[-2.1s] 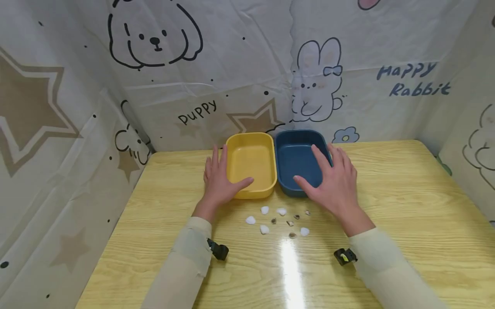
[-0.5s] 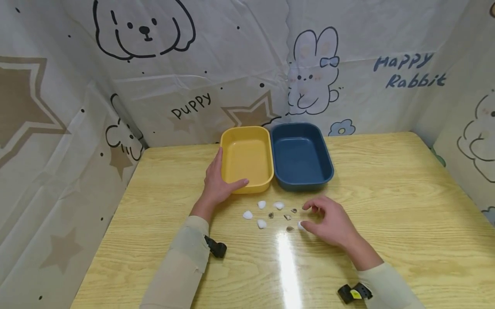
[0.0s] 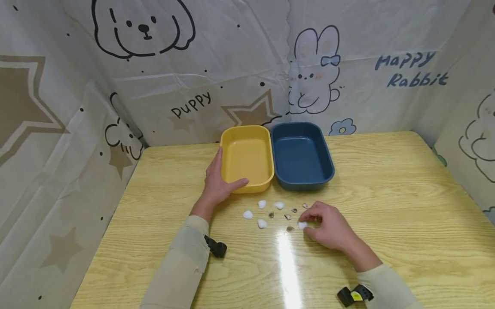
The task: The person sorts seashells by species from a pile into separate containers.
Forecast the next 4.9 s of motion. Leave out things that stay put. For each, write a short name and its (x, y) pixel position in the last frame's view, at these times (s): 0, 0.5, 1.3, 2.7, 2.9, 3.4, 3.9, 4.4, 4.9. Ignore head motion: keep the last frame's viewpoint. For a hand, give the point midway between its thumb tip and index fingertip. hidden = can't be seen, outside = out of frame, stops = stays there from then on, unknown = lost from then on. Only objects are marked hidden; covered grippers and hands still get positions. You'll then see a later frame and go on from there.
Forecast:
white seashell: (302, 225) (301, 223) (301, 224) (297, 213) (293, 207) (286, 195) (279, 183) (270, 171) (263, 156)
right hand: (300, 224) (299, 224) (300, 225) (296, 214) (293, 208) (286, 197) (279, 185) (269, 172) (263, 159)

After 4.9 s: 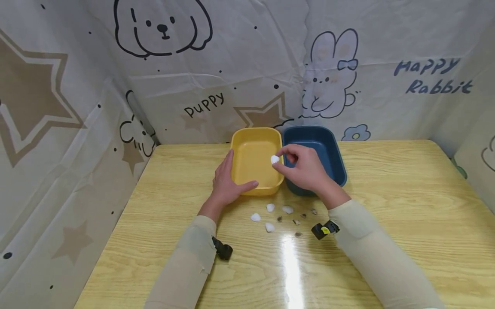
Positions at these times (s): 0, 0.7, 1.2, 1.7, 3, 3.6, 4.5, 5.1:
white seashell: (275, 160) (270, 148) (270, 148) (270, 150) (269, 171) stops
right hand: (274, 162) (270, 150) (269, 149) (269, 151) (280, 155) (285, 163) (290, 186) (289, 199)

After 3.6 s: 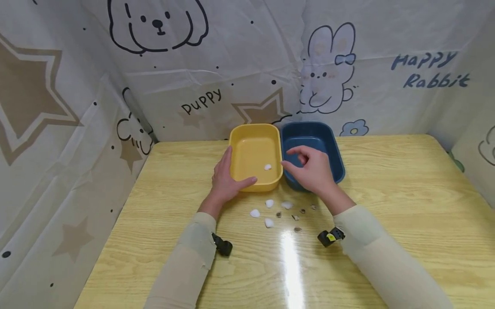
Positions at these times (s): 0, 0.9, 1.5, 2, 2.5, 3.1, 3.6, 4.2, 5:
right hand: (284, 158) (288, 181) (287, 195) (288, 200) (288, 203) (287, 204) (287, 206) (288, 206) (287, 199)

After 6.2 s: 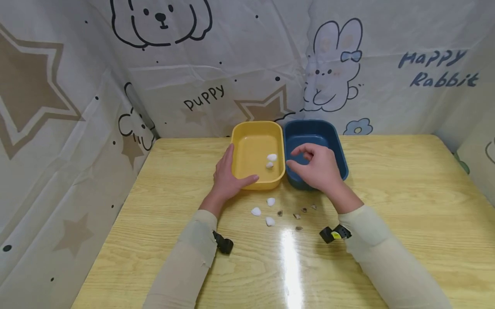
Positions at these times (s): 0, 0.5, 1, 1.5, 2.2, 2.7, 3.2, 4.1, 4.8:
right hand: (289, 160) (287, 157) (285, 163) (282, 172) (277, 187) (273, 196) (272, 198) stops

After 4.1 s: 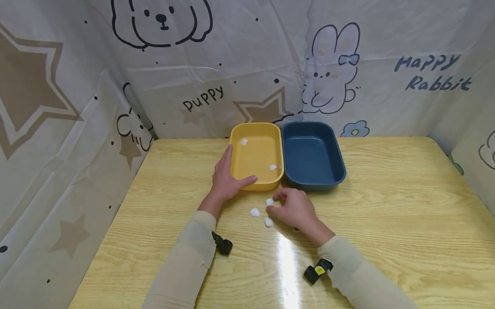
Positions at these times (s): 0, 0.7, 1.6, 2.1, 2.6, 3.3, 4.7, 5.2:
white seashell: (269, 202) (269, 202) (271, 202) (270, 201) (270, 194) (270, 179) (266, 147) (263, 143)
right hand: (270, 202) (270, 202) (270, 202) (270, 201) (270, 194) (270, 181) (266, 150) (264, 145)

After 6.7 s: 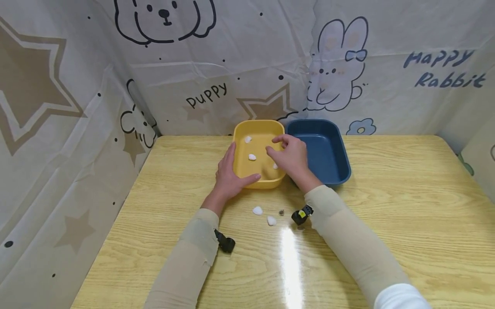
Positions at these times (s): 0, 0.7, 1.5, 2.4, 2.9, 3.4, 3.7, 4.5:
right hand: (269, 145) (272, 153) (267, 172) (263, 189) (261, 201) (260, 211) (259, 214) (254, 211)

